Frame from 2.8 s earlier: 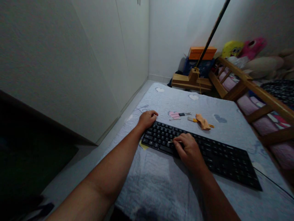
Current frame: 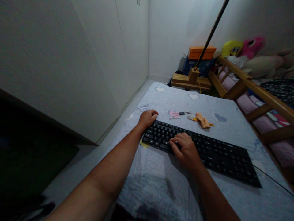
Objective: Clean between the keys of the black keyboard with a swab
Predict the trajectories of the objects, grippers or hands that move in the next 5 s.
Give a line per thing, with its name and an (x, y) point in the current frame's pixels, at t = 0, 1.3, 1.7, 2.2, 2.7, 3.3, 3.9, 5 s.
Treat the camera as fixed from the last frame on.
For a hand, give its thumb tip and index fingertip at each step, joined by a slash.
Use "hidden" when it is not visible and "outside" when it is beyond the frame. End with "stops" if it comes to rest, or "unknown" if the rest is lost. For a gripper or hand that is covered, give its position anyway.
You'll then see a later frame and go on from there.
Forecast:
white-tipped cotton swab: (171, 142) (168, 140) (167, 141) (167, 142) (166, 136) (165, 137) stops
right hand: (171, 142)/(169, 145) (167, 140)/(165, 141) (167, 141)/(164, 143) (166, 141)/(164, 144) (165, 136)/(164, 139) (164, 137)/(162, 140) (162, 139)/(160, 140) (162, 137)/(159, 138)

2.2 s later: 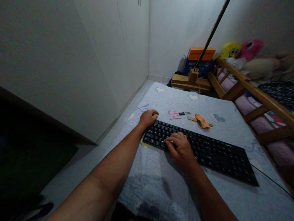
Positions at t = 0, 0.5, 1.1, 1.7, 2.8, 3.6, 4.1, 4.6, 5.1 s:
white-tipped cotton swab: (168, 142) (167, 136) (165, 137) (163, 138) (163, 137) (159, 137) stops
right hand: (167, 141)/(165, 144) (166, 136)/(165, 139) (165, 137)/(162, 139) (162, 138)/(160, 140) (163, 137)/(160, 138) (159, 137)/(156, 138) (158, 138)/(155, 140) stops

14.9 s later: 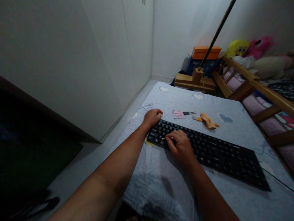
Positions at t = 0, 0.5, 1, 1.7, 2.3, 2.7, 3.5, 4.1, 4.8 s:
white-tipped cotton swab: (168, 138) (168, 136) (170, 136) (171, 138) (173, 139) (172, 140) (173, 140) (173, 140) (174, 142)
right hand: (167, 138)/(165, 141) (168, 136)/(166, 139) (170, 137)/(168, 139) (170, 139)/(167, 140) (173, 139)/(171, 141) (173, 140)/(170, 142) (172, 140)/(170, 143) (172, 140)/(170, 143) (174, 141)/(172, 145)

